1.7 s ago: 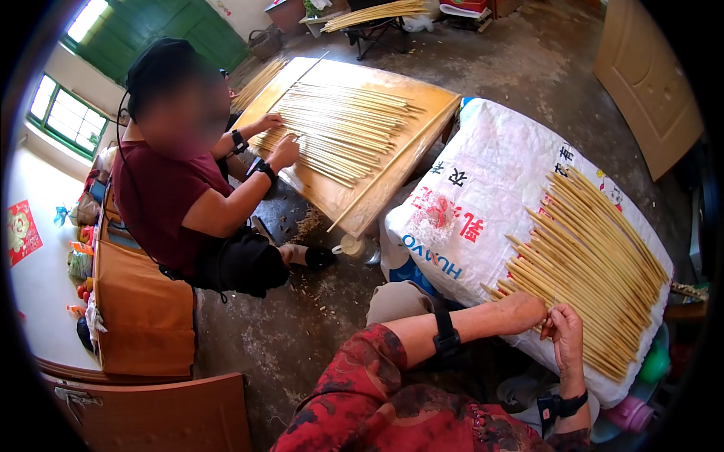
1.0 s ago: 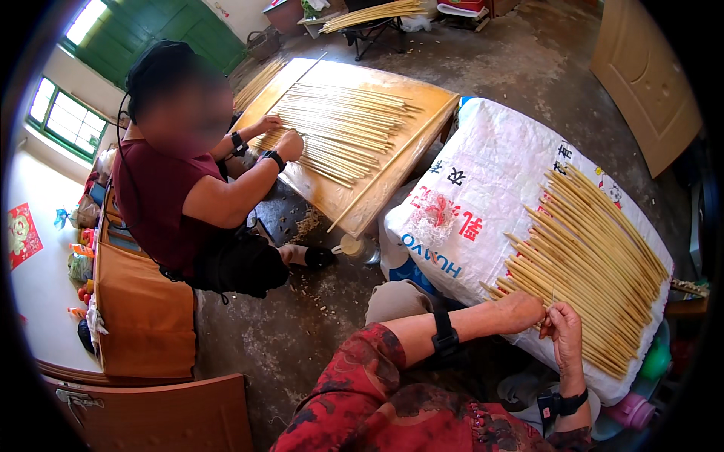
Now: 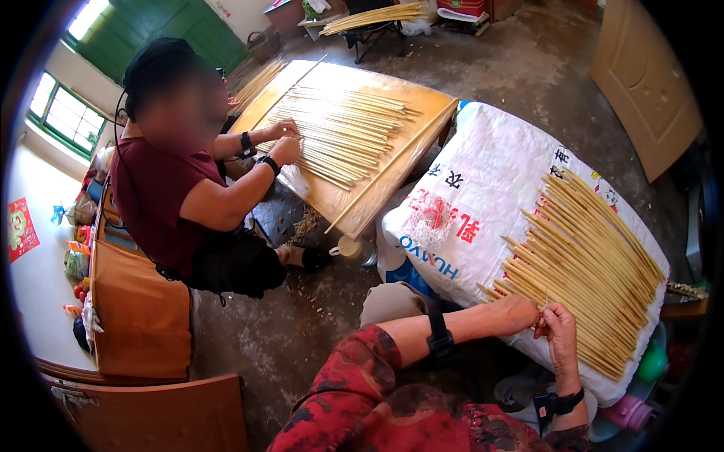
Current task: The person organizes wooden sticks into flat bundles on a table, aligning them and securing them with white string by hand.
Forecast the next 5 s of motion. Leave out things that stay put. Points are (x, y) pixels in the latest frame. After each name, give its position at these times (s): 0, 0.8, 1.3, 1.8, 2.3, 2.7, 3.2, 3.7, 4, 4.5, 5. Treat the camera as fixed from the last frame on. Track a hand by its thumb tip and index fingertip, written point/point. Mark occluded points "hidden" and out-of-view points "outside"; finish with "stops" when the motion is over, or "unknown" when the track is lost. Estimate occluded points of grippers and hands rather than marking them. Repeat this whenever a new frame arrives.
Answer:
white string with needle: (551, 337) (551, 337) (551, 338) (550, 339) (552, 340) (556, 351) (624, 366) hidden hidden hidden (593, 435)
left hand: (529, 325)/(530, 330) (527, 325)/(526, 327) (527, 326)/(527, 330) (522, 327)/(527, 326) (526, 327)/(528, 327) (522, 326)/(520, 325) (508, 319)/(518, 311) (532, 319)/(549, 294) (529, 313)/(545, 289) unknown
right hand: (548, 310)/(544, 316) (547, 311)/(543, 315) (547, 312)/(543, 315) (547, 314)/(543, 318) (549, 313)/(545, 317) (556, 313)/(551, 318) (670, 369)/(668, 361) unknown

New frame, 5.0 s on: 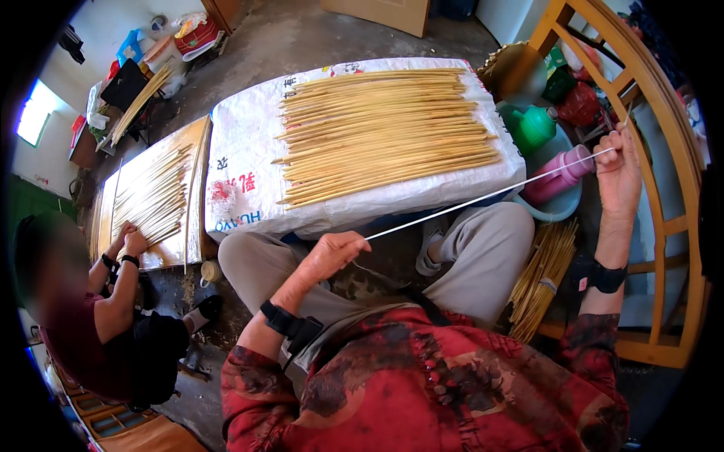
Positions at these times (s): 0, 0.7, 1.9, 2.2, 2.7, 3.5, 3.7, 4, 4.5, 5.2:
white string with needle: (492, 194) (501, 201) (362, 262) (362, 271) (390, 257) (455, 253) (443, 249) (448, 253) (444, 253) (434, 136)
left hand: (362, 242)/(367, 251) (326, 224)/(327, 223) (321, 307)/(321, 301) (324, 314)/(326, 307) (336, 235)/(335, 231) (338, 218)/(336, 214) (334, 206)/(333, 200) (332, 204)/(333, 199) (336, 209)/(336, 204) (351, 123)/(350, 113)

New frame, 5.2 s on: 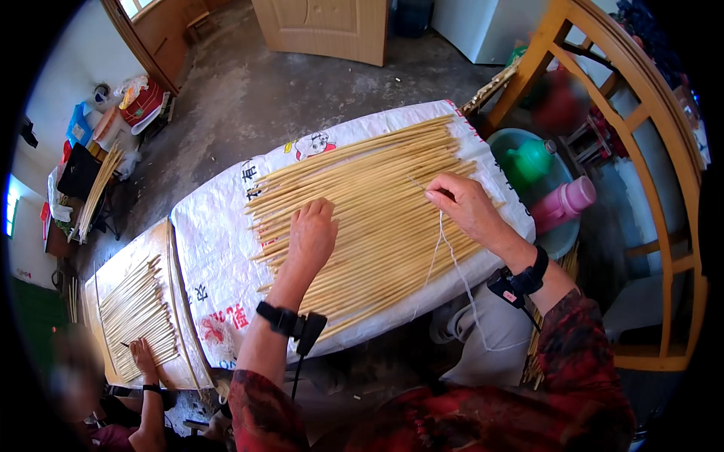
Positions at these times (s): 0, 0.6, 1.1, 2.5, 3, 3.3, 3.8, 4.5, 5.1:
white string with needle: (446, 243) (407, 201) (404, 209) (437, 286) (470, 326) (484, 320) (509, 310) (527, 323) (504, 305)
small bunch of wooden sticks: (356, 148) (356, 148) (344, 155) (226, 267) (217, 258) (177, 227) (482, 268) (567, 226) (580, 239)
left hand: (336, 224)/(332, 210) (340, 191)/(337, 177) (313, 172)/(315, 165) (234, 302)/(218, 302) (215, 293)/(210, 291) (201, 280)/(197, 285) (425, 351)/(426, 342) (499, 319)/(497, 307) (446, 286)/(446, 281)
right hand: (432, 197)/(435, 196) (371, 161)/(375, 159) (379, 178)/(382, 175) (348, 254)/(351, 249) (402, 371)/(402, 365) (441, 335)/(440, 327) (433, 310)/(426, 296) (500, 319)/(496, 300) (558, 307)/(558, 304)

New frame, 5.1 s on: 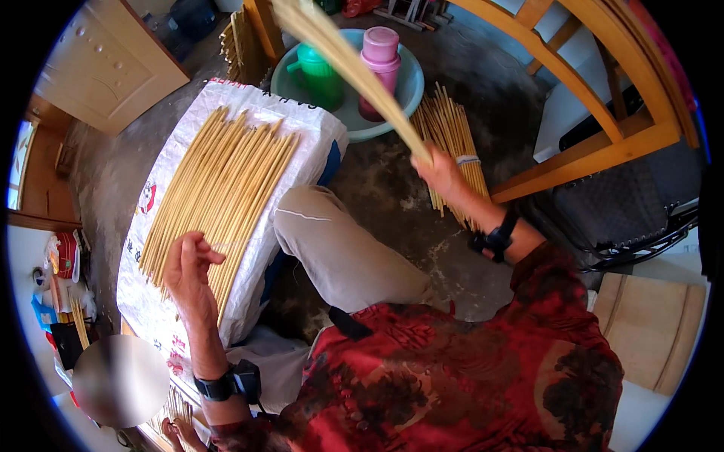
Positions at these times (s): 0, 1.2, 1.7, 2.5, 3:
white string with needle: (288, 212) (256, 276) (264, 341) (257, 359) (249, 371)
left hand: (183, 244)/(197, 236) (256, 324)/(265, 329) (256, 357)/(268, 363) (241, 366)/(255, 368) (217, 378)/(233, 378)
right hand: (411, 164)/(415, 160) (299, 218)/(274, 206) (275, 329)/(274, 329) (255, 352)/(232, 341) (237, 350)/(228, 346)

